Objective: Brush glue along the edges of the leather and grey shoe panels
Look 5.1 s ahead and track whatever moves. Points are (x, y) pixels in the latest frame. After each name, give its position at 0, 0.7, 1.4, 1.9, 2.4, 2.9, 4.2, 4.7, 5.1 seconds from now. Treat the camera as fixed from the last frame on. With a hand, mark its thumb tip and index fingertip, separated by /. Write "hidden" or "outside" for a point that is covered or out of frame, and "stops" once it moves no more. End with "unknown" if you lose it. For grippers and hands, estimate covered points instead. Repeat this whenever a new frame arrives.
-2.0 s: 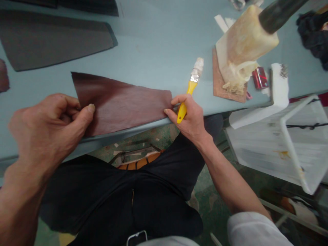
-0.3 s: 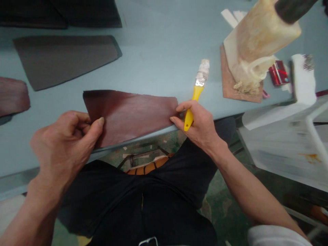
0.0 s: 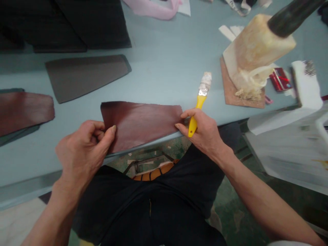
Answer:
yellow-handled glue brush: (200, 103) (198, 104) (186, 109) (186, 108) (187, 108) (187, 109) stops
left hand: (110, 129)/(103, 130) (112, 128)/(108, 127) (106, 126)/(103, 124) (134, 131)/(134, 132) (151, 127)/(151, 125) (150, 127)/(153, 124) stops
right hand: (177, 124)/(181, 119) (177, 124)/(176, 122) (177, 125)/(172, 129) stops

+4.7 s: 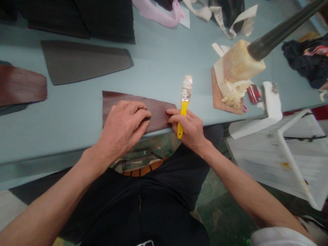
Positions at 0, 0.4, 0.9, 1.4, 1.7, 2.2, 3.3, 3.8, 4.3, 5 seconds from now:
left hand: (148, 121)/(151, 118) (148, 121)/(151, 118) (148, 121)/(150, 117) (148, 121)/(150, 118) (148, 121)/(150, 118) (148, 121)/(150, 117) (148, 122)/(149, 118) (148, 119)/(148, 119) (148, 117)/(146, 118) (128, 129)/(121, 125)

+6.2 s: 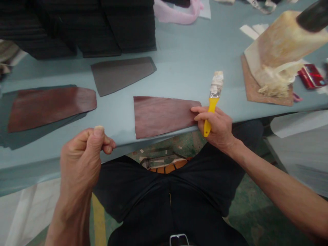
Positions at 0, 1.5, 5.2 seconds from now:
left hand: (102, 128)/(106, 148) (150, 157)/(144, 169) (137, 155)/(141, 148)

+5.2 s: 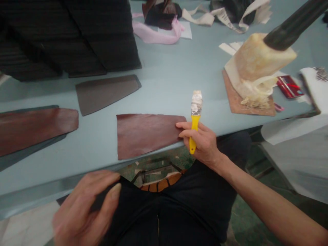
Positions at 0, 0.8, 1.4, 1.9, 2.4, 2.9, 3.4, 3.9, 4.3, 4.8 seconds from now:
yellow-handled glue brush: (195, 122) (197, 123) (197, 123) (196, 122) (195, 121) (195, 120) (197, 120) (195, 113) (162, 112) (166, 113)
left hand: (117, 181)/(122, 173) (150, 135)/(145, 116) (146, 128)/(132, 108) (135, 125)/(122, 108) (127, 125)/(107, 109) (158, 137)/(153, 116) (163, 141)/(153, 116) (166, 151)/(155, 116) (160, 148)/(156, 118) (165, 151)/(156, 116)
right hand: (185, 134)/(179, 138) (186, 134)/(180, 138) (185, 134)/(179, 138) (186, 134)/(180, 137) (185, 133)/(179, 136) (186, 133)/(179, 136) (188, 133)/(182, 137) (177, 128)/(174, 127) (146, 116)/(147, 111) (151, 124)/(151, 114)

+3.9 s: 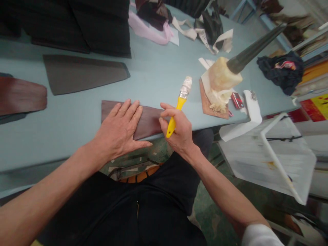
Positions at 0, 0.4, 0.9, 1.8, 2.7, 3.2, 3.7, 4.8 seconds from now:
yellow-handled glue brush: (179, 107) (151, 103) (153, 105) (163, 110) (166, 111) (193, 116) (190, 119) (189, 121)
reddish-brown leather panel: (134, 121) (134, 121) (134, 121) (134, 121) (134, 121) (134, 121) (134, 121) (141, 116)
left hand: (150, 142)/(141, 107) (145, 138)/(143, 109) (148, 141)/(143, 107) (146, 134)/(140, 107) (147, 139)/(136, 108) (148, 136)/(136, 107) (144, 140)/(137, 108) (129, 128)/(138, 118)
right hand: (163, 119)/(161, 117) (136, 104)/(137, 100) (138, 114)/(139, 105) (149, 120)/(148, 111) (153, 122)/(152, 113) (176, 123)/(178, 116) (175, 126)/(176, 121) (175, 126)/(175, 122)

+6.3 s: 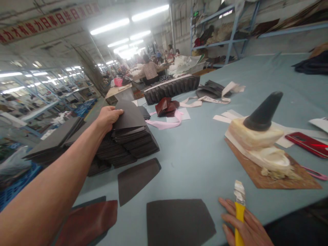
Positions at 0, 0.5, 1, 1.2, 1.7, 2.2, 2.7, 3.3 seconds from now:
yellow-handled glue brush: (239, 213) (240, 217) (240, 218) (242, 218) (247, 215) (270, 232) (204, 243) outside
reddish-brown leather panel: hidden (129, 118) (131, 125) (131, 125) (131, 125) (131, 125) (131, 125) hidden
right hand: (228, 224)/(223, 219) (228, 222)/(223, 219) (226, 222)/(223, 220) (226, 223)/(224, 220) (230, 224)/(228, 219) (297, 236)/(255, 212) (201, 235)/(201, 237) outside

